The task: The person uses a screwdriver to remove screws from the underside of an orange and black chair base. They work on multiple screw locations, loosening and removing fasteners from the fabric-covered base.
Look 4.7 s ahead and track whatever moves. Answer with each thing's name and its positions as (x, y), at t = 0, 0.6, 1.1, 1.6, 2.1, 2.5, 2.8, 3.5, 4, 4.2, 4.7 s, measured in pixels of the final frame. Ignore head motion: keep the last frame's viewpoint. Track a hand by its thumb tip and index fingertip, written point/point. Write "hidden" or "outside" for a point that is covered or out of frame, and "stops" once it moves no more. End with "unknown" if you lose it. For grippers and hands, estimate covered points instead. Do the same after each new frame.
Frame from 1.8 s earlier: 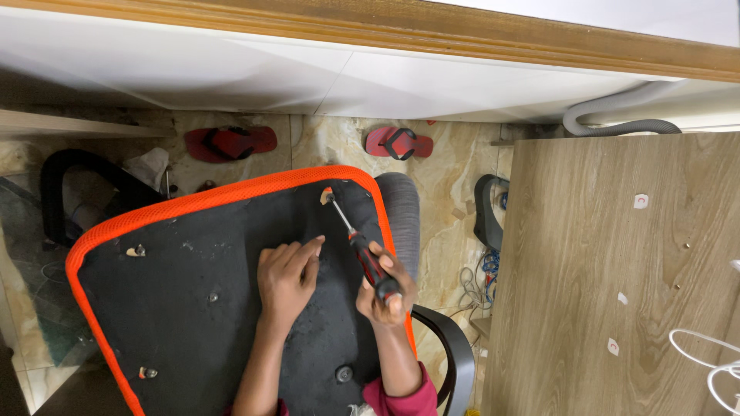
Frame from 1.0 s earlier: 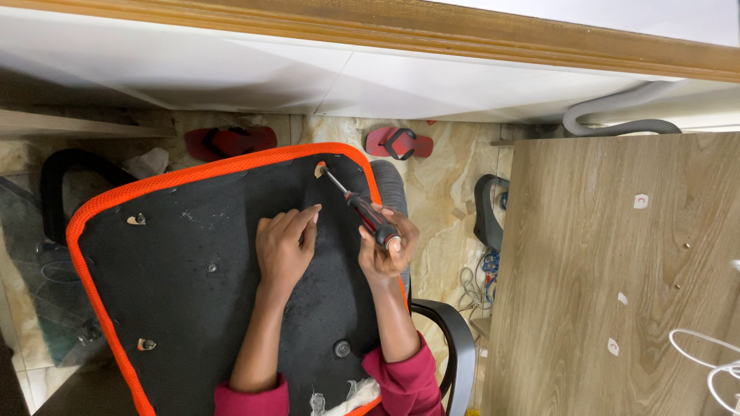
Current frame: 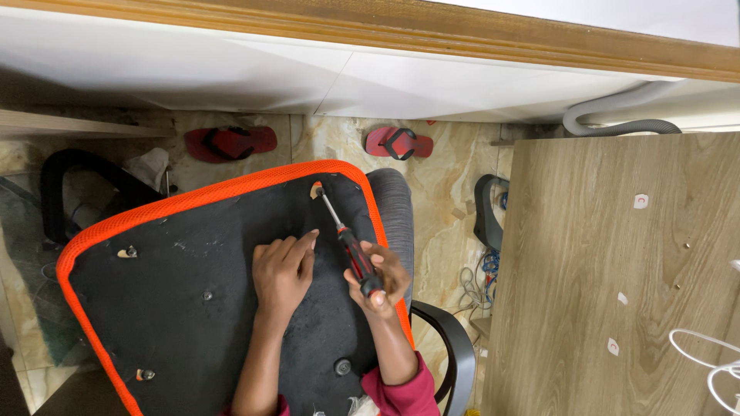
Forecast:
red and black screwdriver: (353, 251) (364, 247) (356, 252) (348, 250) (343, 241) (347, 240) (347, 250) (350, 244) (343, 238) (365, 245) (364, 241)
left hand: (310, 243)/(314, 231) (305, 244)/(307, 234) (306, 246)/(307, 235) (305, 246)/(307, 234) (304, 241)/(307, 230) (306, 240)/(309, 229) (306, 243)/(308, 233) (307, 243)/(308, 233) (305, 244)/(308, 234) (302, 239)/(304, 226) (304, 206)/(311, 186)
right hand: (361, 277)/(376, 251) (366, 274)/(399, 288) (356, 275)/(387, 289) (359, 273)/(377, 258) (352, 275)/(386, 259) (355, 274)/(378, 259) (366, 289)/(370, 251) (351, 262)/(383, 285) (340, 260)/(366, 275) (369, 270)/(395, 274) (370, 262)/(401, 271)

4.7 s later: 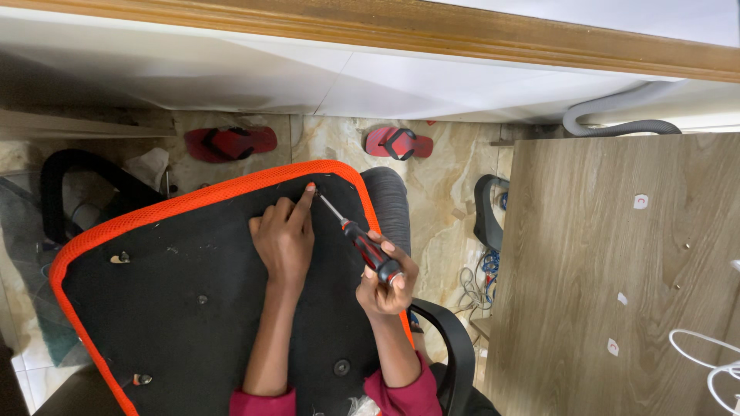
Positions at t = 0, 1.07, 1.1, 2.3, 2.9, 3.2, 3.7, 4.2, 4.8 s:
red and black screwdriver: (363, 243) (350, 246) (350, 245) (357, 226) stops
left hand: (304, 207)/(311, 187) (276, 235)/(276, 225) (277, 236)/(276, 226) (285, 240)/(286, 231) stops
right hand: (369, 264)/(400, 273) (346, 251)/(375, 280) (346, 252)/(376, 281) (357, 241)/(386, 240) (357, 239)/(397, 238) stops

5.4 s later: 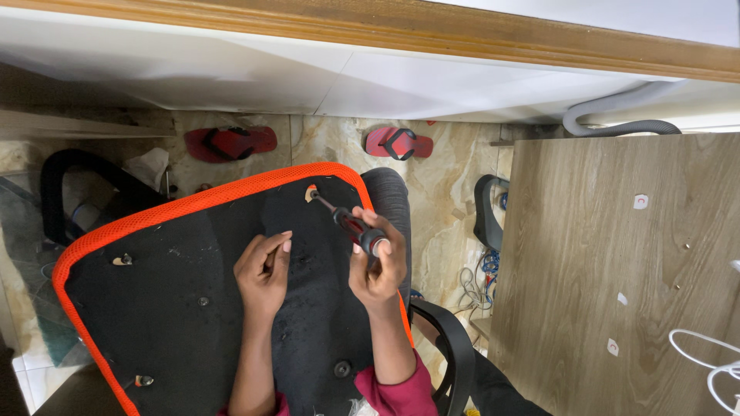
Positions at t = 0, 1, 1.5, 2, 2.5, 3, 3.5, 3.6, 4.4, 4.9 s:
left hand: (288, 243)/(289, 233) (269, 239)/(278, 231) (278, 243)/(282, 232) (275, 243)/(282, 231) (283, 243)/(284, 230) stops
right hand: (355, 239)/(386, 239) (349, 243)/(390, 243) (346, 243)/(381, 246) (348, 242)/(386, 244) (348, 241)/(384, 244) (359, 239)/(393, 237) (357, 234)/(393, 236) (358, 235)/(400, 234) (359, 239)/(392, 238) (357, 238)/(391, 237)

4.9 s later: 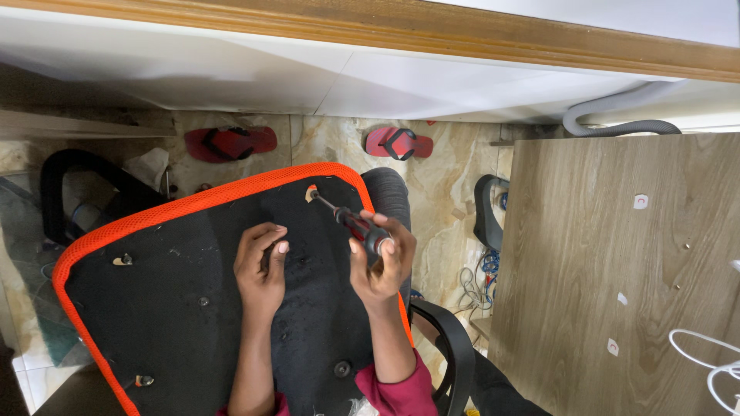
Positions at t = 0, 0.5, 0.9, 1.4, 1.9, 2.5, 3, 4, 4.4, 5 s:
right hand: (356, 237)/(391, 237) (356, 239)/(392, 236) (358, 239)/(393, 238) (365, 236)/(396, 230) (363, 239)/(405, 229) (359, 237)/(399, 233) (352, 238)/(388, 237) (343, 242)/(374, 245) stops

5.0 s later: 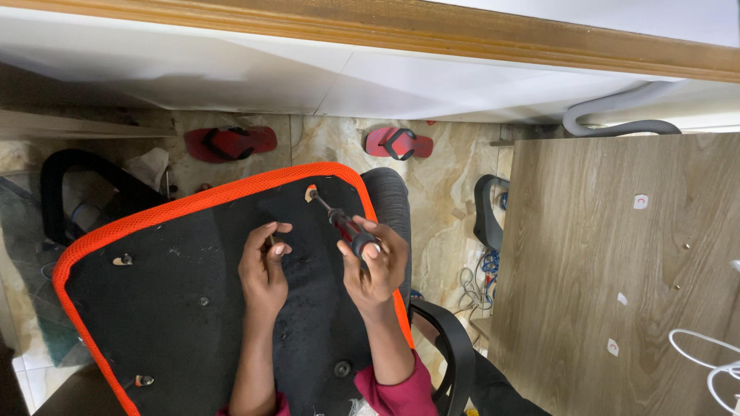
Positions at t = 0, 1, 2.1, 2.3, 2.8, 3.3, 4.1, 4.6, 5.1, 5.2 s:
red and black screwdriver: (346, 226) (358, 206) (360, 224) (358, 221) (364, 224) stops
left hand: (281, 241)/(277, 222) (287, 228)/(288, 212) (297, 244)/(298, 234) (300, 242)/(300, 234) (290, 246)/(283, 225) (297, 244)/(297, 231) (300, 244)/(300, 233) stops
right hand: (345, 240)/(375, 242) (362, 222)/(392, 216) (359, 237)/(392, 233) (356, 241)/(389, 233) (364, 236)/(400, 232) (369, 236)/(403, 230) (367, 235)/(404, 231) (367, 239)/(401, 239) (363, 239)/(395, 238) (361, 241)/(393, 240)

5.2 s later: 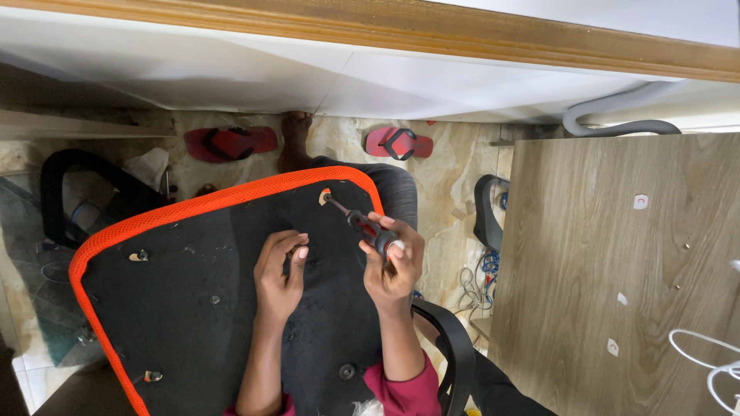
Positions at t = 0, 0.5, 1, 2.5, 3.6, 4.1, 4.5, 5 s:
red and black screwdriver: (367, 226) (366, 230) (353, 232) (340, 222) (336, 213) (331, 210) (331, 208) (361, 234)
left hand: (303, 245)/(305, 236) (305, 245)/(304, 235) (303, 244)/(303, 235) (301, 241)/(300, 232) (341, 223)/(343, 202) (306, 235)/(305, 203) (338, 228)/(337, 204) (334, 215)/(332, 198)
right hand: (363, 241)/(395, 241) (357, 244)/(401, 252) (346, 243)/(376, 252) (332, 234)/(347, 227) (322, 247)/(344, 227) (348, 239)/(322, 236) (356, 239)/(324, 238) (427, 230)/(376, 217)

